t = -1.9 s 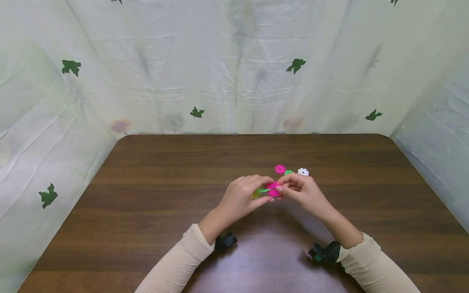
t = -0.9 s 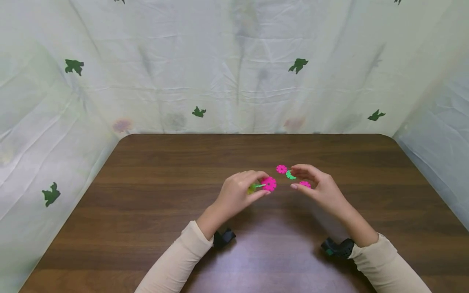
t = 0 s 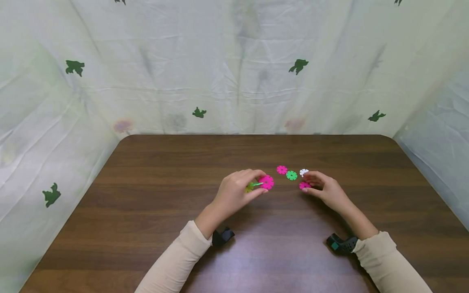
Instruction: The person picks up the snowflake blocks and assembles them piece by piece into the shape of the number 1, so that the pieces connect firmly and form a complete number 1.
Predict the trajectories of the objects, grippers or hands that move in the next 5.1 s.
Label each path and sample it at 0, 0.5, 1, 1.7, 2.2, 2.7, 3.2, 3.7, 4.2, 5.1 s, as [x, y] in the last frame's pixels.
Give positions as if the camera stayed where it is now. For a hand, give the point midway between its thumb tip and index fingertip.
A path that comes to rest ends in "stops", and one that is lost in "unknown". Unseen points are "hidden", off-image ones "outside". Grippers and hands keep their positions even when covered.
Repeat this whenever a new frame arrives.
pink snowflake block: [304, 186] [304, 187] [303, 187] [292, 178] [282, 177] [278, 179] [277, 180] stops
right hand: [296, 182] [296, 186] [294, 185] [286, 179] [276, 179] [274, 180] [273, 181] stops

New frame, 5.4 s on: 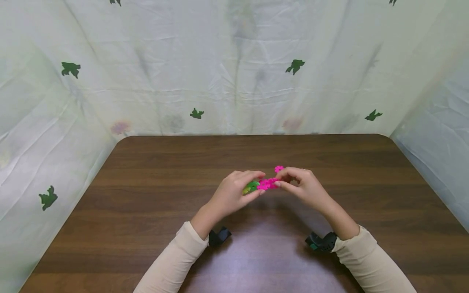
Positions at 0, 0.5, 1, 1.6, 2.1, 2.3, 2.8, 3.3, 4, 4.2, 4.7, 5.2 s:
pink snowflake block: [273, 183] [272, 185] [269, 187] [262, 180] [261, 178] [262, 179] stops
green snowflake block: [289, 176] [289, 176] [289, 176] [289, 176] [289, 176] [289, 176] [289, 175] [290, 179] [288, 175] [285, 175] [279, 176] [275, 180]
right hand: [269, 184] [269, 185] [266, 187] [276, 172] [282, 171] [282, 172] [282, 174] [280, 178] [280, 174] [279, 175] [274, 178] [271, 181]

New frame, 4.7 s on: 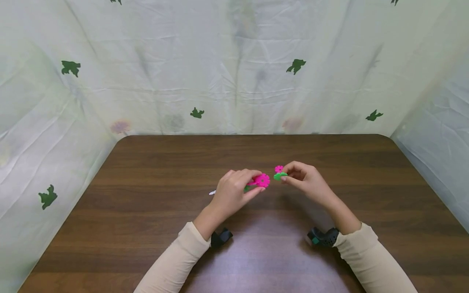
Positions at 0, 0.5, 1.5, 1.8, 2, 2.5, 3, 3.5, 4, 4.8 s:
multicolored snowflake block chain: [248, 186] [248, 189] [249, 192] [250, 192] [249, 192] [249, 191] [249, 190] [237, 191] [234, 190] [229, 186]
pink snowflake block: [263, 181] [264, 182] [264, 185] [265, 186] [264, 186] [265, 184] [264, 186] [261, 186] [257, 187] [253, 182]
green snowflake block: [280, 176] [277, 180] [276, 182] [275, 183] [276, 183] [275, 181] [273, 182] [271, 184] [267, 185] [263, 180]
right hand: [275, 177] [271, 181] [271, 185] [270, 186] [269, 186] [272, 183] [270, 183] [267, 185] [266, 181] [286, 165]

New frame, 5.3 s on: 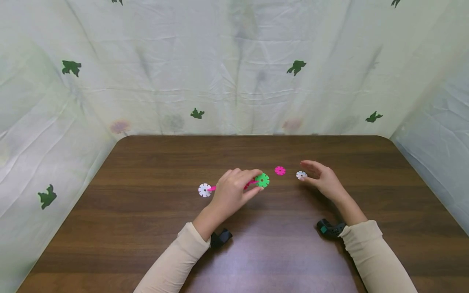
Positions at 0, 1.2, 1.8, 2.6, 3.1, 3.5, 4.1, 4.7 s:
white snowflake block: [301, 175] [301, 176] [291, 174] [280, 181] [278, 182] [277, 183] stops
left hand: [255, 180] [255, 182] [256, 183] [258, 185] [260, 187] stops
right hand: [294, 171] [290, 174] [283, 175] [274, 185] [272, 186] stops

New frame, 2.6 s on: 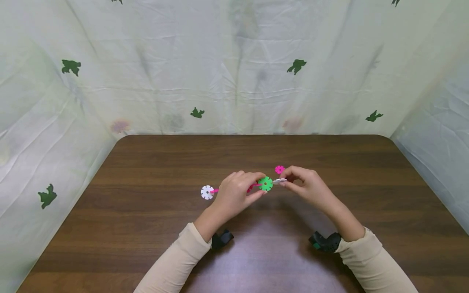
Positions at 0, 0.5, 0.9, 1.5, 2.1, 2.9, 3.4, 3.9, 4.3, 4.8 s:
multicolored snowflake block chain: [231, 189] [232, 190] [232, 190] [232, 190] [222, 192] [216, 188] [210, 185] stops
pink snowflake block: [255, 186] [256, 187] [256, 187] [254, 186] [254, 189] [249, 188] [242, 183] stops
green snowflake block: [266, 184] [267, 185] [267, 186] [265, 185] [264, 186] [257, 184] [249, 178] stops
white snowflake block: [280, 181] [278, 182] [277, 183] [276, 182] [274, 184] [266, 183] [258, 176] stops
left hand: [259, 184] [261, 186] [261, 186] [260, 186] [262, 187] [259, 184] [251, 177] stops
right hand: [274, 184] [272, 185] [270, 186] [272, 185] [270, 185] [267, 181] [277, 169] [279, 172] [277, 171] [273, 170]

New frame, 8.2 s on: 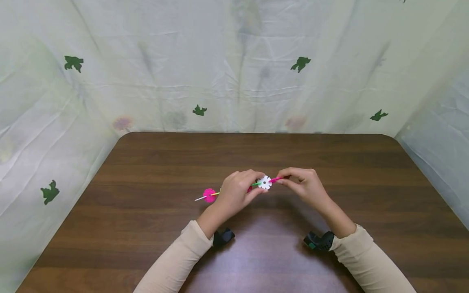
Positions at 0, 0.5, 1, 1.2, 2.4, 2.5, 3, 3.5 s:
multicolored snowflake block chain: [217, 194] [217, 193] [219, 195] [219, 195] [247, 195] [251, 197] [263, 204] [269, 215]
pink snowflake block: [250, 190] [249, 187] [251, 191] [253, 190] [266, 178] [268, 177] [271, 176] [269, 186]
green snowflake block: [256, 185] [256, 183] [259, 186] [260, 186] [273, 173] [275, 171] [274, 166] [269, 176]
white snowflake block: [265, 182] [265, 181] [268, 182] [269, 182] [281, 166] [280, 164] [274, 157] [267, 168]
pink snowflake block: [276, 179] [276, 178] [278, 180] [280, 179] [289, 160] [287, 156] [279, 149] [268, 159]
left hand: [259, 184] [259, 183] [261, 185] [262, 186] [249, 183] [253, 183] [260, 184] [262, 193]
right hand: [271, 181] [269, 180] [264, 183] [266, 182] [279, 161] [278, 158] [270, 150] [263, 165]

